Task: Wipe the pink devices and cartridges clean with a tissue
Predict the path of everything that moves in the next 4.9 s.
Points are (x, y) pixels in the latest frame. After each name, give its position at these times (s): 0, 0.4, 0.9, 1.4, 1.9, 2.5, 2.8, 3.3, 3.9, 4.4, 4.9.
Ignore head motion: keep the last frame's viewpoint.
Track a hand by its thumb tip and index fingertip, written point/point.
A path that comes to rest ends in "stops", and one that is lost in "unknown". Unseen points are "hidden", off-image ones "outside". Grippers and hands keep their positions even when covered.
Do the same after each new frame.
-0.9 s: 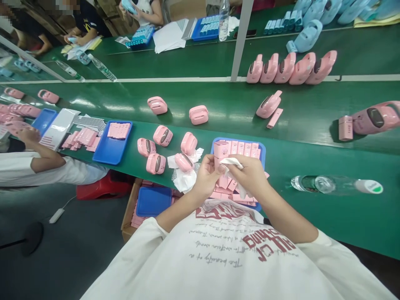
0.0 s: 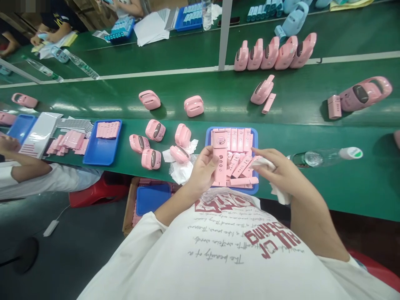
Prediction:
white tissue: (270, 173) (242, 168) (247, 170) (247, 179) (280, 194) (282, 183) (302, 159) (287, 154) (294, 161) (303, 157) (298, 158)
pink cartridge: (219, 157) (223, 169) (223, 173) (252, 162) (286, 160) (301, 153) stops
pink cartridge: hidden hidden hidden hidden hidden (257, 152) (279, 167) (270, 168) (273, 151) (281, 154) (277, 152)
left hand: (220, 157)/(219, 152) (230, 169)/(217, 160) (221, 164)/(219, 158) (242, 163)/(243, 161) (259, 166)/(254, 159) (270, 152)/(262, 148) (294, 179)/(281, 153) (268, 139)/(280, 144) (252, 123)/(279, 143) (274, 140)/(273, 138) unknown
right hand: (254, 167)/(250, 153) (230, 160)/(230, 166) (241, 160)/(238, 162) (237, 179)/(237, 174) (273, 175)/(274, 176) (285, 171)/(280, 175) (301, 157)/(292, 150) (274, 172)/(261, 151) (305, 150)/(288, 150) (286, 154)/(285, 143) (284, 154)/(283, 153)

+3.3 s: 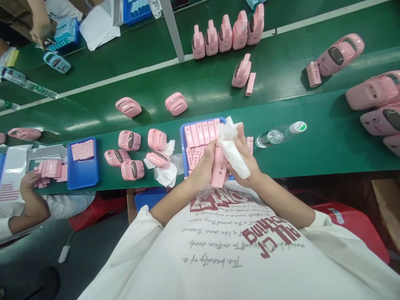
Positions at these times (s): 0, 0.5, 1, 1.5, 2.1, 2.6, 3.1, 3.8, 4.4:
white tissue: (232, 148) (248, 149) (244, 148) (237, 152) (242, 139) (219, 135) (250, 155) (224, 150) (249, 153)
pink cartridge: (219, 165) (211, 153) (220, 153) (219, 151) (219, 148) (216, 154) (207, 142) (212, 136) (242, 129)
pink device with handle: (176, 104) (176, 104) (176, 104) (176, 104) (176, 104) (176, 104) (176, 104) (176, 104) (197, 103)
left hand: (206, 143)/(230, 139) (185, 133)/(220, 142) (203, 147)/(219, 136) unknown
right hand: (224, 167)/(212, 150) (252, 138)/(243, 139) (231, 149)/(231, 138) (226, 151)/(227, 149) (246, 123)/(235, 127) (219, 131)/(210, 109) (249, 156)/(235, 157) (211, 154)/(213, 147) (242, 135)/(243, 140)

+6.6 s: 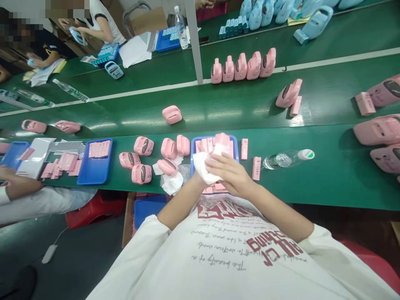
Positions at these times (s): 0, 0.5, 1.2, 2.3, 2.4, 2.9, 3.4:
white tissue: (206, 165) (270, 161) (235, 175) (273, 180) (272, 180) (262, 186) (259, 185)
pink cartridge: (222, 162) (231, 164) hidden (258, 166) (257, 167) (251, 171) (252, 170)
right hand: (219, 178)/(204, 169) (280, 150)/(273, 151) (251, 187)/(240, 183) (271, 154)/(263, 146) (266, 152)/(259, 146) (249, 170)/(253, 153) (249, 171)/(258, 160)

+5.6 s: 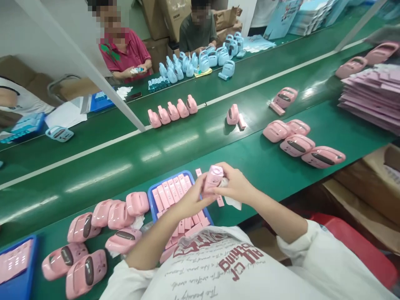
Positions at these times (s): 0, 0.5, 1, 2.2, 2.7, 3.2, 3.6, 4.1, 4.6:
white tissue: (232, 197) (278, 142) (245, 141) (308, 160) (267, 148) (195, 158) (145, 165) (151, 174) (224, 178)
pink cartridge: (199, 173) (199, 173) (199, 173) (197, 190) (180, 186) (130, 170) stops
pink cartridge: (212, 180) (185, 172) (172, 147) (180, 145) stops
pink device with handle: (138, 203) (138, 203) (138, 203) (138, 203) (138, 203) (138, 203) (135, 209) (139, 215) (178, 229)
pink device with handle: (276, 131) (274, 132) (231, 139) (193, 137) stops
pink device with handle: (298, 145) (298, 145) (298, 145) (298, 144) (245, 143) (184, 155) (140, 163) stops
left hand: (213, 195)/(212, 174) (190, 180)/(188, 174) (179, 150)/(177, 151) (200, 191)/(192, 182) (181, 186)/(176, 179) (140, 170)/(136, 170) (126, 191)/(123, 190) (140, 212)/(138, 214) (162, 254)/(167, 250)
right hand: (209, 192)/(210, 174) (273, 130)/(279, 125) (233, 134)/(237, 136) (306, 146)/(312, 145) (251, 140)/(255, 142) unknown

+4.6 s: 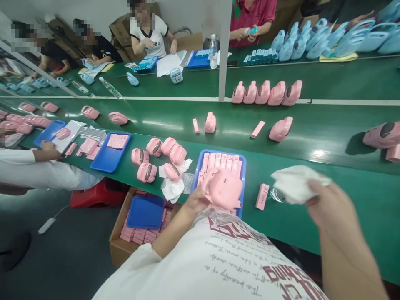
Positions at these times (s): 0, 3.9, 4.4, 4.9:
white tissue: (297, 182) hidden outside outside
pink device with handle: (223, 189) hidden hidden (238, 180)
clear plastic bottle with white and green cap: (278, 194) hidden (380, 244) (354, 212)

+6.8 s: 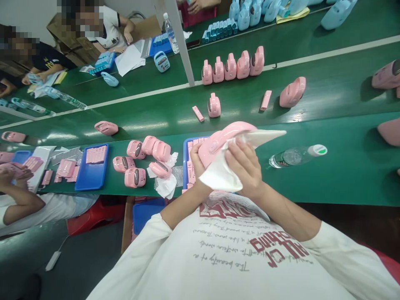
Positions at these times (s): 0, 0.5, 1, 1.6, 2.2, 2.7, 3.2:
white tissue: (228, 167) (257, 166) (292, 166) (277, 142) (225, 145) (260, 154) (267, 140)
pink device with handle: (225, 143) (228, 152) (236, 155) (242, 161) (239, 145) (226, 151) (236, 145)
left hand: (208, 152)/(201, 147) (206, 170)/(208, 143) (230, 188)/(208, 148) (236, 189)/(226, 149) (229, 164)/(221, 158) (216, 159)/(220, 148) (225, 144)/(235, 143)

